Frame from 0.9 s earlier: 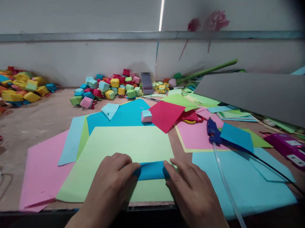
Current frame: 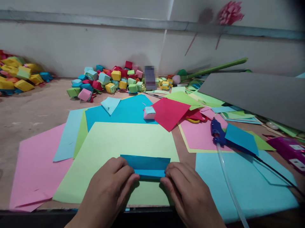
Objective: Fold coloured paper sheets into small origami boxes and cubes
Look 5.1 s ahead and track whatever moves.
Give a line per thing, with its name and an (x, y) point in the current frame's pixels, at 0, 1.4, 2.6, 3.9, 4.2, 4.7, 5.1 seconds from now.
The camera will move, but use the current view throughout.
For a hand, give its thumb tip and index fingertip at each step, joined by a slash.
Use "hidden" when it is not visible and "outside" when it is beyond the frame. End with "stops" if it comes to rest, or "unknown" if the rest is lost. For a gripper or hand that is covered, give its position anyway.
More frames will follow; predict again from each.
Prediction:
folded blue paper strip: (145, 167) (143, 165) (140, 169) (142, 171) (147, 177) (144, 173) (143, 173)
left hand: (135, 174)/(131, 183) (133, 171)/(126, 178) (138, 186)/(143, 178) (128, 173)/(136, 160) (132, 172)/(137, 172) (125, 166)/(135, 170) (126, 167)/(136, 170)
right hand: (166, 176)/(166, 184) (163, 169)/(170, 175) (163, 174)/(161, 176) (173, 185)/(163, 178) (166, 172)/(159, 167) (161, 164)/(158, 170) (160, 164)/(154, 165)

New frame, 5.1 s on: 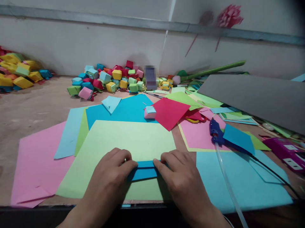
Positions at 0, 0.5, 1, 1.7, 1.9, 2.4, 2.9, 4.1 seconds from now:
left hand: (127, 165)/(137, 167) (128, 167)/(136, 170) (130, 170)/(136, 172) (135, 168)/(138, 170) (137, 165)/(140, 167) (142, 169)/(146, 166) (118, 173)/(130, 168) (128, 165)/(126, 171)
right hand: (161, 161)/(155, 163) (161, 162)/(155, 163) (161, 162)/(158, 166) (163, 170)/(155, 159) (162, 171)/(155, 160) (160, 172)/(153, 160) (165, 170)/(156, 156) (162, 164)/(159, 170)

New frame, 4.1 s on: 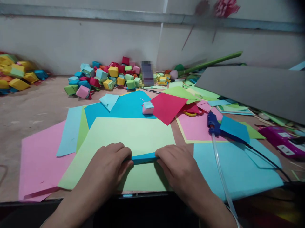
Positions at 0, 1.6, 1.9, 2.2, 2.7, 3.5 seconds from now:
folded blue paper strip: (144, 158) (160, 216) (154, 200) (150, 182) (153, 179) (157, 171)
left hand: (128, 159)/(126, 164) (151, 203)/(152, 210) (152, 190)/(154, 195) (149, 174)/(152, 185) (145, 175)/(151, 183) (144, 173)/(146, 168)

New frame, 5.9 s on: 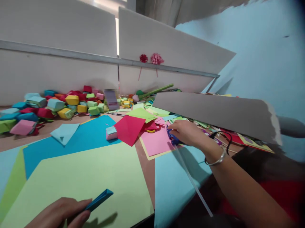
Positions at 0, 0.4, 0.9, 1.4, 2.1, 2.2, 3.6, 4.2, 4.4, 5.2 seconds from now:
folded blue paper strip: hidden hidden (51, 197) (63, 181) (63, 181) (63, 183) (86, 185) (113, 195) (128, 200) (107, 204)
slim metal craft knife: (117, 115) (117, 115) (115, 99) (112, 163) (116, 165) (116, 164) (140, 132) (149, 134) stops
right hand: (172, 132)/(171, 134) (117, 115)/(118, 113) (116, 99)/(117, 99) (123, 170)/(117, 176) (124, 171)/(122, 175) (125, 170)/(123, 176) (144, 140)/(144, 139) (118, 187)/(123, 188) (134, 189)/(131, 191) (182, 150)/(179, 153)

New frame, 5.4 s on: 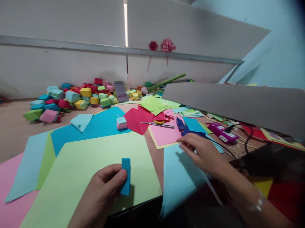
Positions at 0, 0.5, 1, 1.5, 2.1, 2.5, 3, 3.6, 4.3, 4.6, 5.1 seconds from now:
folded blue paper strip: (125, 176) (136, 182) (120, 173) (113, 170) (113, 182) (119, 174) (123, 168) (123, 167) (122, 169) (120, 166) (127, 170)
slim metal craft knife: (158, 125) (158, 125) (153, 124) (146, 147) (129, 176) (127, 171) (133, 169) (136, 170) (131, 163) (126, 163) (134, 162)
left hand: (129, 170)/(127, 175) (138, 173)/(132, 175) (122, 166)/(118, 166) (115, 162)/(115, 162) (116, 170)/(116, 173) (122, 171)/(123, 171) (125, 172)/(126, 168) (124, 171)/(127, 167) (125, 176)/(127, 169) (121, 167)/(123, 168) (128, 173)/(130, 164)
right hand: (180, 143)/(175, 143) (139, 175)/(140, 175) (162, 123)/(162, 126) (153, 150)/(150, 156) (126, 177)/(117, 176) (123, 175)/(116, 164) (128, 170)/(124, 167) (131, 172)/(126, 162) (131, 163)/(131, 170) (129, 166)/(128, 169) (130, 161)/(134, 169)

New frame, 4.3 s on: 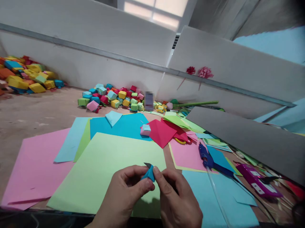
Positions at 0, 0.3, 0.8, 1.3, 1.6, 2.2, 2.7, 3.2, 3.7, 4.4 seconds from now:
folded blue paper strip: (149, 174) (149, 171) (154, 177) (147, 163) (150, 168) (148, 169) (145, 175) (135, 172) (145, 171) (132, 167)
slim metal craft knife: (156, 172) (154, 170) (162, 173) (158, 170) (154, 177) (150, 178) (157, 187) (165, 197) (151, 184) (166, 161)
left hand: (157, 182)/(154, 176) (153, 172)/(151, 174) (156, 181)/(156, 172) (145, 168)/(147, 163) (148, 171)/(149, 169) (144, 171)/(147, 168) (147, 172)/(148, 166) (139, 173)/(138, 173) (129, 161)/(143, 162) (135, 164)/(136, 165)
right hand: (157, 172)/(155, 179) (158, 174)/(154, 177) (159, 170)/(160, 178) (157, 175)/(156, 171) (152, 181)/(149, 167) (150, 177)/(147, 169) (156, 182)/(148, 166) (141, 184)/(138, 174) (147, 179)/(140, 172) (156, 166)/(157, 149)

